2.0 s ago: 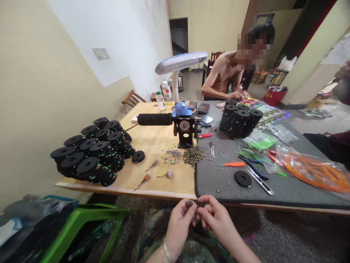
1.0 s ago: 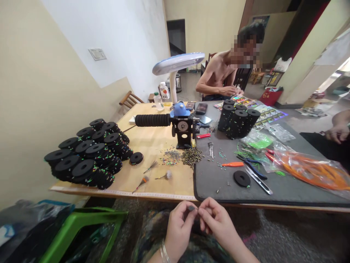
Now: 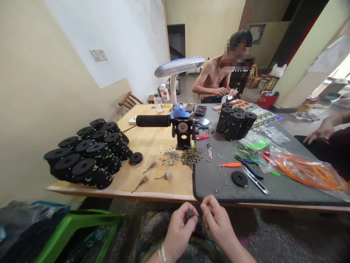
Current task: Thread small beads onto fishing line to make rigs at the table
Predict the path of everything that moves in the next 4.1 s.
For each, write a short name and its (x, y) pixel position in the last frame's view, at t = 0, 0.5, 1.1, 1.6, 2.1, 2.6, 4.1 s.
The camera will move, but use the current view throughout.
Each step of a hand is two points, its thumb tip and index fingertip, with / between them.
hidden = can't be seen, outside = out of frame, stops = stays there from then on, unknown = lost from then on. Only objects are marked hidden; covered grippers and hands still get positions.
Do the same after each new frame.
dark gray bead bundle with white stem: (189, 214) (186, 213) (181, 197) (173, 188) (170, 194) (183, 190) (176, 205)
left hand: (197, 216)/(197, 218) (198, 212)/(198, 215) (193, 192)/(192, 193) (181, 182)/(181, 183) (181, 191)/(182, 191) (195, 181)/(196, 188) (184, 203)/(186, 207)
right hand: (201, 204)/(203, 212) (197, 206)/(200, 214) (202, 207)/(204, 211) (201, 200)/(203, 202) (202, 183)/(205, 189) (200, 193)/(202, 199) (183, 204)/(180, 194)

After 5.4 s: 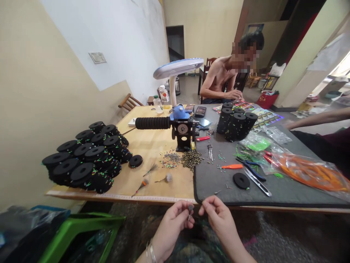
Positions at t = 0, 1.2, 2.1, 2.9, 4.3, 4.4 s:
dark gray bead bundle with white stem: (190, 210) (191, 221) (185, 218) (187, 218) stops
left hand: (193, 211)/(194, 208) (201, 217)/(192, 223) (197, 214)/(193, 218) (195, 215)/(194, 219) stops
right hand: (204, 200)/(204, 207) (197, 213)/(199, 219) (197, 220)/(201, 230) (195, 217)/(202, 225) (198, 209)/(202, 216) (201, 205)/(204, 215)

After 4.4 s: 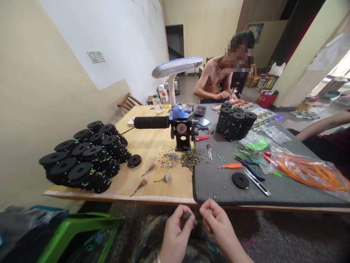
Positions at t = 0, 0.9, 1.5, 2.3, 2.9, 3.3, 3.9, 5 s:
dark gray bead bundle with white stem: (185, 217) (186, 217) (176, 201) (166, 201) stops
left hand: (195, 215)/(194, 219) (196, 216)/(197, 222) (188, 195)/(189, 198) (205, 199)/(203, 194) (190, 183)/(187, 189) (188, 184)/(184, 188) (175, 183)/(174, 188) (188, 196)/(190, 205)
right hand: (200, 205)/(203, 214) (198, 210)/(202, 218) (203, 210)/(205, 214) (202, 191)/(206, 197) (202, 196)/(201, 201) (210, 191)/(208, 195) (215, 184)/(212, 187) (191, 204)/(192, 210)

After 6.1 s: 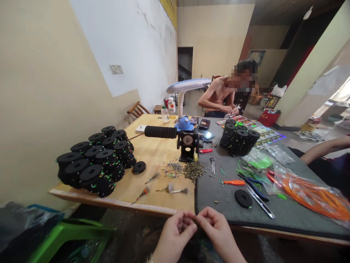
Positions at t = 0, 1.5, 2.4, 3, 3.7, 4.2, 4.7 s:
light gray bead bundle with yellow collar: (168, 188) (178, 195) (190, 211) (187, 209) (178, 220) (179, 227) (181, 230)
left hand: (197, 225)/(196, 219) (182, 202)/(182, 197) (196, 217)/(193, 212) (198, 211)/(195, 211) (187, 220)/(184, 224) (190, 226)/(184, 230) (189, 229)/(186, 232)
right hand: (196, 214)/(199, 224) (209, 185)/(208, 190) (195, 208)/(195, 214) (196, 206)/(196, 213) (190, 228)/(192, 238) (192, 235)/(197, 246) (190, 233)/(197, 242)

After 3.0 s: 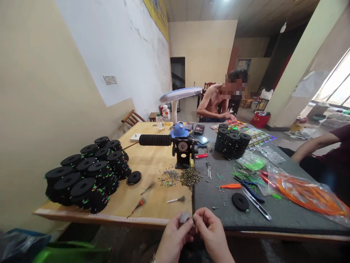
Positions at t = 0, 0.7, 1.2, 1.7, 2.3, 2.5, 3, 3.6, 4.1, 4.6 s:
light gray bead bundle with yellow collar: (184, 218) (176, 231) (177, 238) (179, 241) (182, 242) (183, 243) (180, 241) (169, 236) (163, 221) (162, 209)
left hand: (195, 219)/(193, 219) (185, 229)/(182, 235) (188, 236)/(183, 241) (188, 238)/(184, 243) (191, 241)/(189, 247) (192, 243)/(189, 247) (193, 239)/(189, 246) (185, 233)/(181, 243) (178, 219)/(175, 223) (177, 204)/(174, 210)
right hand: (193, 214)/(194, 221) (189, 237)/(191, 248) (191, 246)/(196, 257) (188, 243)/(196, 253) (187, 233)/(190, 244) (190, 227)/(193, 240) (191, 227)/(194, 240) (195, 231)/(193, 234) (204, 211)/(203, 215) (202, 201)/(198, 203)

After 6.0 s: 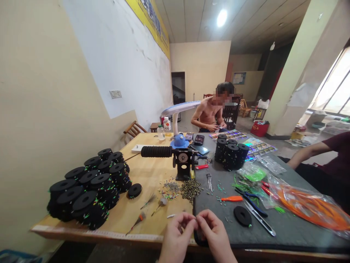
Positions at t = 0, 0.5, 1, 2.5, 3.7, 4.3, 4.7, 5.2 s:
silver cutting tool: (260, 218) (260, 218) (260, 218) (231, 245) (231, 240) (263, 218) (263, 221) (265, 226)
left hand: (195, 217)/(196, 221) (202, 217)/(200, 219) (201, 215)/(199, 218) (212, 220)/(210, 225) (219, 230)/(216, 236) (198, 223)/(197, 227) (187, 224)/(187, 226) (180, 225)/(182, 227)
right hand: (198, 215)/(197, 222) (200, 222)/(196, 227) (200, 225)/(197, 229) (226, 231)/(218, 245) (224, 230)/(224, 248) (261, 218)/(263, 217) (245, 217)/(243, 210) (183, 228)/(181, 229)

